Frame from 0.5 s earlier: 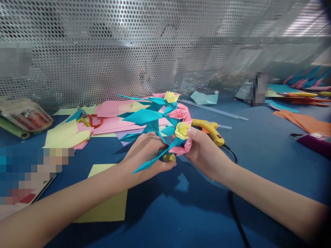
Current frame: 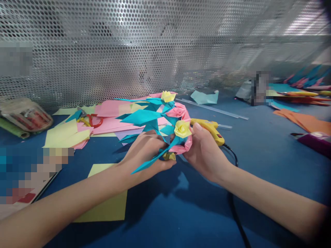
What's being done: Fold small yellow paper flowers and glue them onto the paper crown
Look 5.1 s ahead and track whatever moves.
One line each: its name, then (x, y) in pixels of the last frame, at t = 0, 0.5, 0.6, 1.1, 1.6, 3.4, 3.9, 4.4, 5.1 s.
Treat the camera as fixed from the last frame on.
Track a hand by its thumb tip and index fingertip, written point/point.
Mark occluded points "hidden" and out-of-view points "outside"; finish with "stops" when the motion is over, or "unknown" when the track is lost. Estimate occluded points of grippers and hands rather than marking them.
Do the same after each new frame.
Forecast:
teal paper crown with pink and yellow flowers: (163, 125) (144, 120) (140, 118) (144, 119) (145, 119) (155, 129) (152, 125) (152, 125) (142, 128)
right hand: (189, 120)/(171, 121) (190, 119)/(171, 121) (183, 124)/(167, 124) (172, 142)/(164, 131) (172, 141)/(164, 130) (172, 137)/(173, 135) (170, 139)/(168, 132) (169, 143)/(168, 134) (172, 147)/(180, 142)

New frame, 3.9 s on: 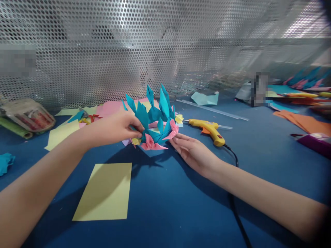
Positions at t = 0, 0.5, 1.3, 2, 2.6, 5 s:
teal paper crown with pink and yellow flowers: (154, 125) (154, 126) (144, 129) stops
yellow square paper sheet: (105, 192) (105, 192) (105, 192) (112, 187) (112, 187) (137, 184)
right hand: (171, 139)/(170, 132) (170, 144)/(170, 134) (173, 147)/(181, 142) (163, 161)/(162, 156) (164, 161)/(159, 158) (162, 190)/(152, 192)

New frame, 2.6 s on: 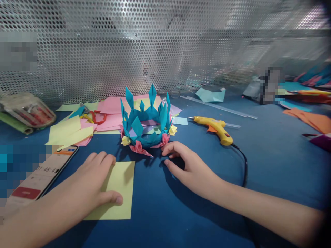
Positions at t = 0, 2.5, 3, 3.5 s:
yellow square paper sheet: (115, 187) (144, 189) (156, 188) (153, 183)
right hand: (168, 161)/(164, 157) (169, 193)/(158, 196) (170, 195)/(179, 205) (170, 183)/(163, 178)

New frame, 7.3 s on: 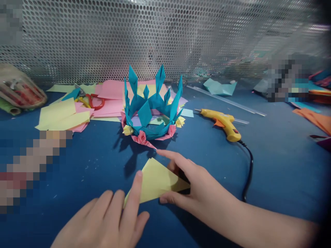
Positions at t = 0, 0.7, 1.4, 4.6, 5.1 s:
yellow square paper sheet: (155, 182) (168, 200) (153, 183) stops
right hand: (164, 192)/(156, 159) (177, 192)/(167, 196) (166, 181)/(173, 200) (186, 180)/(209, 192) (170, 188)/(157, 180)

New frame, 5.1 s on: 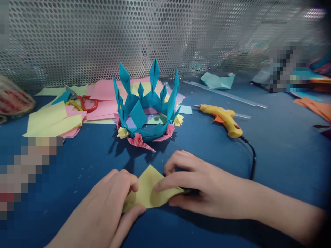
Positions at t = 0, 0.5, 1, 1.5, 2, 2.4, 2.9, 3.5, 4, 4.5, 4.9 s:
yellow square paper sheet: (152, 189) (152, 176) (147, 196) (149, 189) (155, 210) (155, 210) (152, 201) (154, 194) (154, 182) (152, 182) (150, 186)
left hand: (137, 197)/(135, 200) (128, 181)/(129, 191) (151, 208)/(130, 207) (144, 196)/(144, 200) (148, 199)/(155, 207) (147, 199)/(151, 206) (142, 195)/(149, 205) (145, 189)/(152, 194) (145, 188)/(152, 186) (142, 185)/(154, 182) (142, 183)/(153, 188)
right hand: (171, 197)/(156, 188) (175, 187)/(161, 191) (161, 197)/(160, 190) (157, 193)/(156, 192) (159, 202)/(157, 203) (161, 200)/(157, 203) (158, 199)/(155, 205) (158, 184)/(153, 188) (159, 193)/(159, 189) (163, 180)/(156, 181) (157, 187)/(155, 188)

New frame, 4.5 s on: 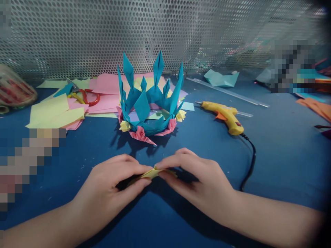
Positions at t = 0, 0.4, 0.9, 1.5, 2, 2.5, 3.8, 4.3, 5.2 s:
yellow square paper sheet: (154, 173) (151, 176) (152, 177) (154, 187) (154, 192) (158, 184) (156, 164) (160, 169) (158, 171)
left hand: (144, 175)/(156, 173) (143, 174)/(155, 178) (148, 175)/(154, 185) (154, 185)/(141, 208) (156, 192)/(143, 216) (155, 185)/(139, 208) (142, 174)/(152, 163) (144, 181)/(158, 175) (135, 186)/(161, 179)
right hand: (164, 171)/(157, 171) (158, 177)/(157, 177) (158, 179)/(154, 182) (154, 179)/(157, 184) (154, 187)/(158, 192) (155, 177)/(157, 186) (171, 169)/(156, 158) (174, 174)/(163, 174) (176, 170)/(163, 169)

